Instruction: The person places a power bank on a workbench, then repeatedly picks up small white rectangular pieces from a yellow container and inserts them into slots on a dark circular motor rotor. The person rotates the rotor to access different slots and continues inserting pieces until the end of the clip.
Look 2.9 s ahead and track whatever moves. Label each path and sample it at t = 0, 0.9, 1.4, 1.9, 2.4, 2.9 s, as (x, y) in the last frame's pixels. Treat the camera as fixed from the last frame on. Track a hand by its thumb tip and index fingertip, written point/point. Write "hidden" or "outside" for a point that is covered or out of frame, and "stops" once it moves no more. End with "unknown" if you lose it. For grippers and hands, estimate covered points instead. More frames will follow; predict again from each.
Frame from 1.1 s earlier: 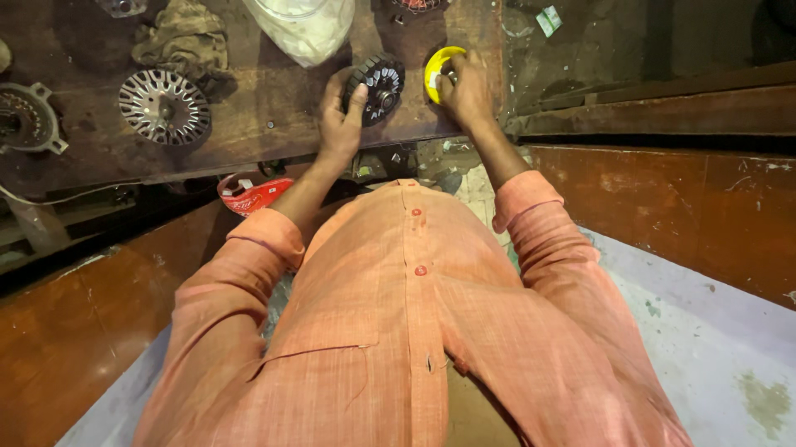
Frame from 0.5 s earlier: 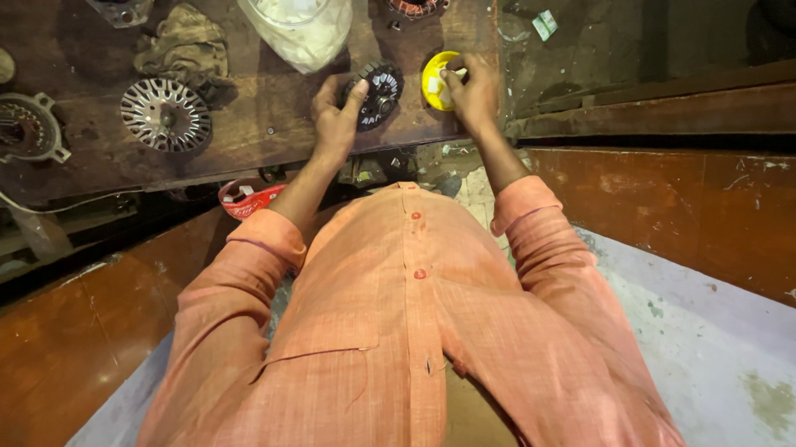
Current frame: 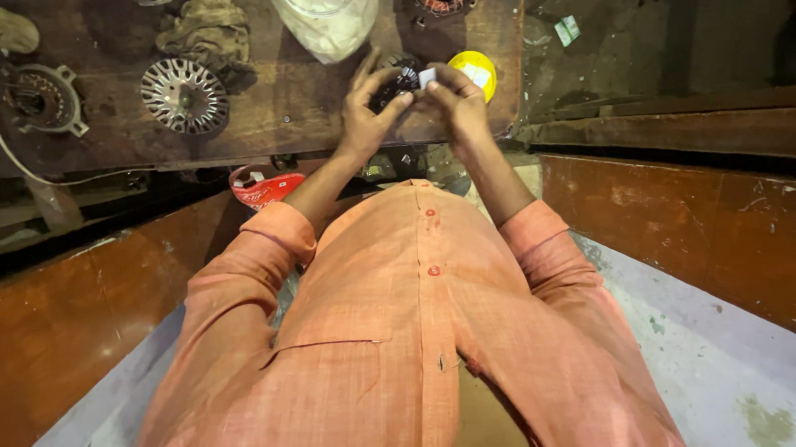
small white rectangular piece: (427, 77) (404, 83) (390, 75) (392, 72) (392, 70) (383, 62)
left hand: (406, 97)/(397, 70) (391, 94)/(395, 75) (380, 86)/(383, 70) (387, 83)/(390, 68) stops
right hand: (433, 85)/(432, 67) (408, 90)/(412, 88) (399, 82)/(402, 73) (398, 78)/(401, 69) (398, 79)/(402, 71) (386, 69)/(391, 61)

